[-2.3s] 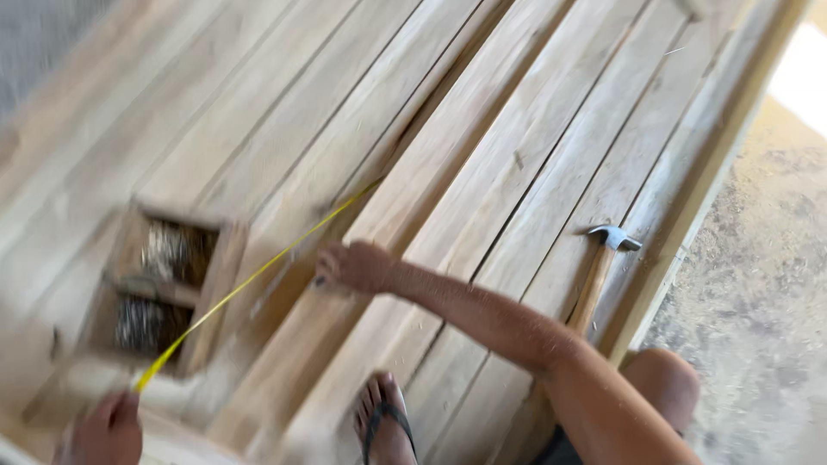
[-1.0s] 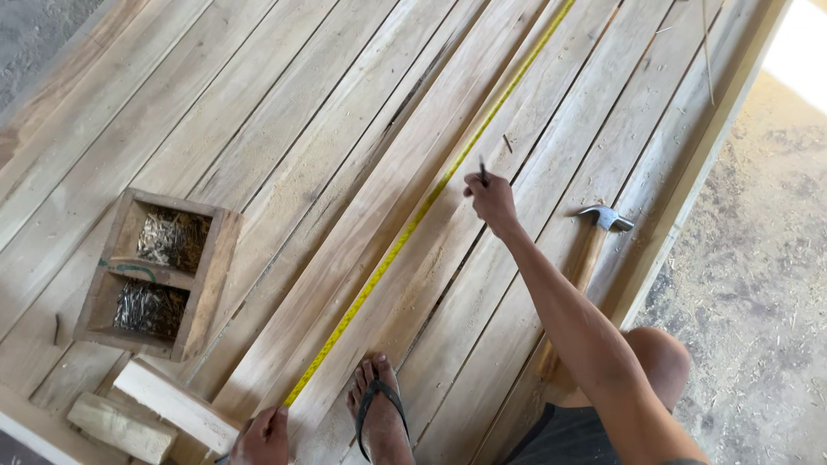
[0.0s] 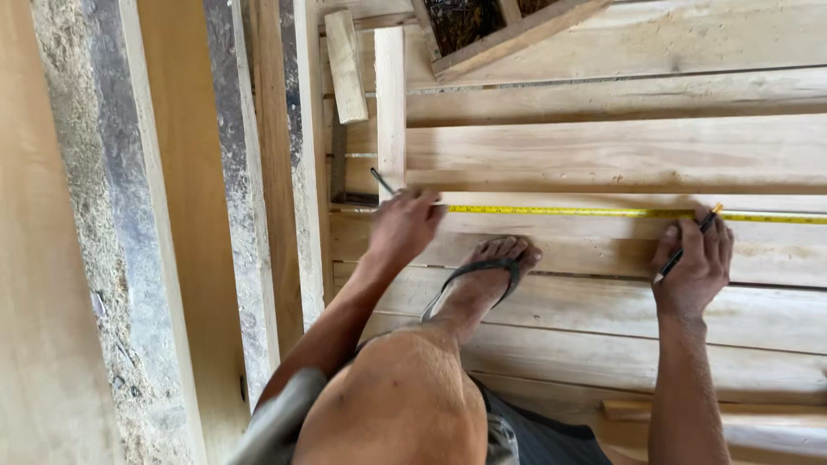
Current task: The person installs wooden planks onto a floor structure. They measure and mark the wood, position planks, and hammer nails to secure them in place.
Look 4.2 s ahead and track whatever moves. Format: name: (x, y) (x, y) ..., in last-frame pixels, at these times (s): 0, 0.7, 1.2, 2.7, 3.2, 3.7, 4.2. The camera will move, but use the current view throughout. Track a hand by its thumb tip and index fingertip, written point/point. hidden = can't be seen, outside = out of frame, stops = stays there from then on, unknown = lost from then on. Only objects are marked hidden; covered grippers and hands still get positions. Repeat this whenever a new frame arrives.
yellow tape measure: (424, 209) (369, 210) (372, 209) (340, 213) (328, 216) (323, 213) (320, 213)
black pencil: (686, 244) (689, 247) (694, 249) (811, 344) outside outside outside
left hand: (435, 206)/(430, 203) (386, 207)/(374, 206) (387, 207)/(375, 206) (360, 213)/(348, 214) (352, 214)/(342, 210) (348, 210)/(334, 209) (342, 212)/(329, 209)
right hand: (677, 231)/(679, 224) (682, 240)/(680, 234) (689, 242)/(688, 230) (818, 309)/(807, 298) outside outside outside

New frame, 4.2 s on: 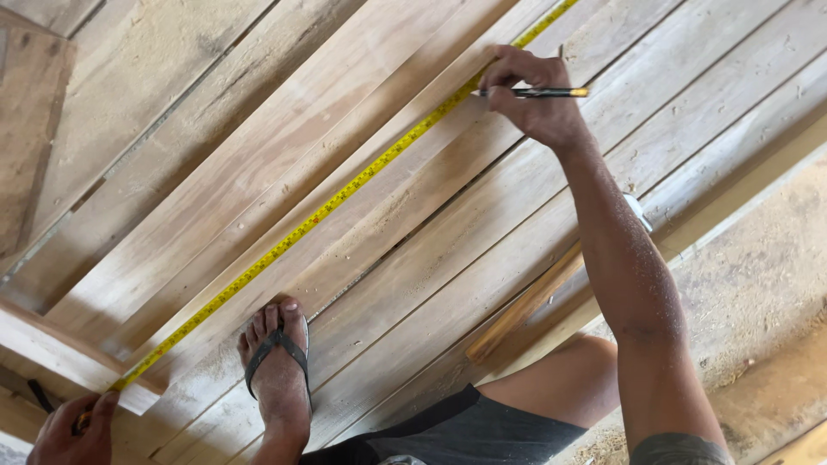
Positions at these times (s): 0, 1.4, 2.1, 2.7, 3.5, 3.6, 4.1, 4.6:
yellow tape measure: (85, 418) (73, 409) (189, 260) (197, 273) (287, 242) stops
black pencil: (532, 92) (659, 77) (378, 151) (382, 170) (525, 71) (524, 73) (523, 77) (546, 77)
left hand: (111, 393)/(96, 402) (101, 401)/(85, 382) (182, 271)/(182, 269) (212, 267)/(209, 267) (302, 237)/(291, 241) (303, 236)/(292, 239) stops
right hand: (491, 87)/(490, 88) (631, 41)/(624, 38) (381, 174)/(366, 123) (371, 211)/(372, 145) (497, 74)/(500, 58) (495, 78)/(499, 66) (489, 83)/(496, 70) (508, 81)/(518, 53)

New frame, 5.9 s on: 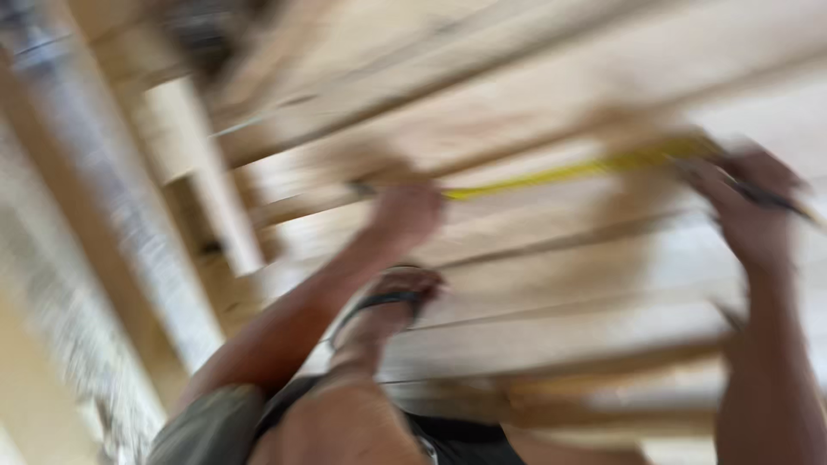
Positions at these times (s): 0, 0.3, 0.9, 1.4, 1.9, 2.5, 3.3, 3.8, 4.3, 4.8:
yellow tape measure: (433, 198) (390, 242) (291, 329) stops
black pencil: (769, 196) (721, 241) (637, 321) (608, 301) (550, 300) (672, 328) (662, 319) (778, 143) (724, 62) (723, 328)
metal try square: hidden hidden (211, 214) hidden hidden (571, 106) (592, 100) (617, 105) (631, 97) (651, 99)
left hand: (443, 203)/(425, 207) (393, 251)/(375, 198) (237, 251)/(233, 234) (239, 259)/(237, 226) (218, 236)/(239, 188) (567, 202)/(593, 165) (592, 192)/(629, 160) (608, 201)/(647, 168) (627, 205)/(664, 171) (627, 211)/(662, 170)
right hand: (688, 183)/(695, 185) (664, 248)/(653, 261) (616, 292)/(613, 295) (597, 279)/(605, 269) (543, 284)/(549, 274) (677, 301)/(684, 294) (667, 291)/(668, 279) (772, 122)/(775, 108) (699, 27)/(705, 15) (700, 308)/(697, 309)

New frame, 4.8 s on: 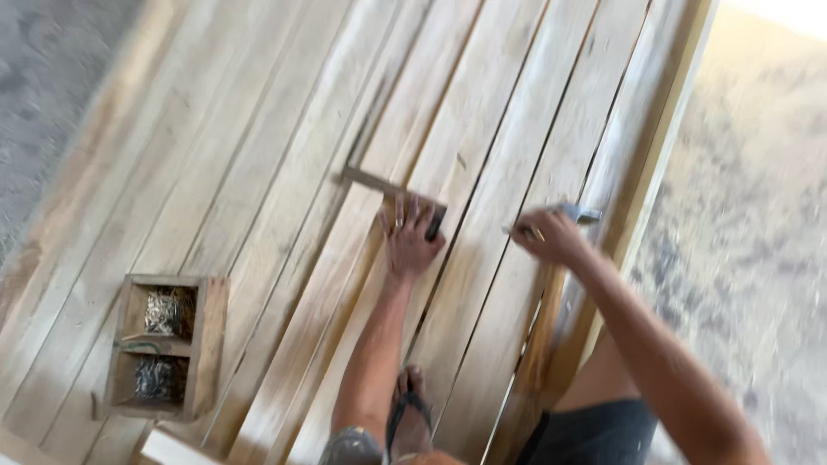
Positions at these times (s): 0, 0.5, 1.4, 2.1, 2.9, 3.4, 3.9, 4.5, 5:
black pencil: (527, 231) (568, 296) (365, 275) (514, 272) (611, 151) (659, 91) (660, 94) (625, 98) (592, 101)
claw hammer: (548, 297) (548, 297) (548, 297) (539, 256) (575, 276) (637, 135) (649, 146) (673, 179) (590, 125)
metal try square: (398, 191) (276, 238) (242, 251) stops
short wooden plank: hidden hidden hidden hidden hidden hidden outside (332, 191) (346, 179)
left hand: (439, 235)/(429, 209) (308, 296)/(297, 279) outside (360, 353)/(345, 329) (499, 383)/(505, 367) (518, 82)/(522, 80) outside (308, 164)/(308, 171) (310, 169)/(295, 177)
right hand: (508, 235)/(512, 236) (557, 295)/(562, 282) (397, 307)/(370, 268) (493, 264)/(505, 248) (588, 218)/(597, 224) (631, 108)/(659, 100) (641, 124)/(661, 118) (642, 122)/(642, 123) (565, 124)/(579, 95)

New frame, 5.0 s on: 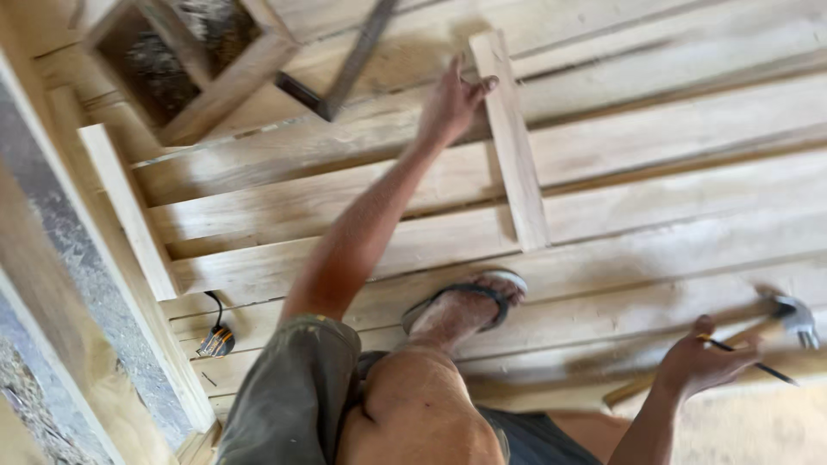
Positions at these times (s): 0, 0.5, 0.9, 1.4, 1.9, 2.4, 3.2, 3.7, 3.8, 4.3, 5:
black pencil: (747, 359) (529, 241) (535, 237) (546, 244) (583, 265) (583, 265) (583, 265) (583, 265) (583, 265) (583, 292) (558, 326)
claw hammer: (717, 349) (717, 349) (717, 349) (717, 349) (717, 349) (712, 351) (585, 334) (536, 307) (594, 319) (635, 330) (635, 330)
short wooden plank: (509, 139) (506, 136) (508, 132) (517, 133) (531, 154) (521, 141) (521, 150) (522, 148) (530, 132) (522, 141) (520, 153)
left hand: (496, 89)/(473, 70) (222, 67)/(233, 63) (234, 28)/(225, 6) (198, 1)/outside (463, 159)/(463, 154) (517, 232)/(521, 225) (526, 245)/(534, 239) (527, 246)/(533, 240) (529, 239)/(536, 219) (482, 197)/(527, 188) (485, 153)/(529, 144)
right hand: (701, 319)/(746, 324) (495, 241)/(515, 220) (498, 243)/(516, 225) (496, 258)/(522, 233) (583, 337)/(619, 319) (695, 347)/(696, 345) (557, 337)/(558, 341) (534, 326)/(542, 335) (574, 326)/(588, 336) (552, 293)/(559, 298) (520, 246)/(537, 239)

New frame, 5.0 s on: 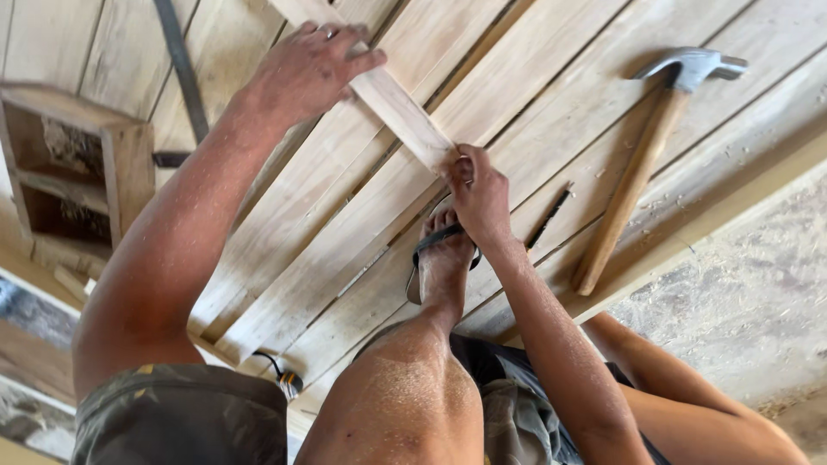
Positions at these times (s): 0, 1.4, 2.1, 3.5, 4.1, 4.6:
claw hammer: (641, 168) (641, 168) (641, 168) (641, 168) (626, 200) (501, 219)
short wooden plank: (366, 75) (292, 138) (335, 104) (350, 116) (350, 113) (347, 109)
left hand: (350, 96)/(381, 54) (309, 161)/(329, 124) (333, 133)/(354, 88) (419, 95)/(426, 70) (417, 101)/(424, 70) (404, 95)/(419, 68)
right hand: (444, 166)/(459, 145) (409, 228)/(422, 207) (428, 200)/(439, 181) (430, 183)/(440, 171) (595, 215)/(585, 231) (499, 248)/(518, 257)

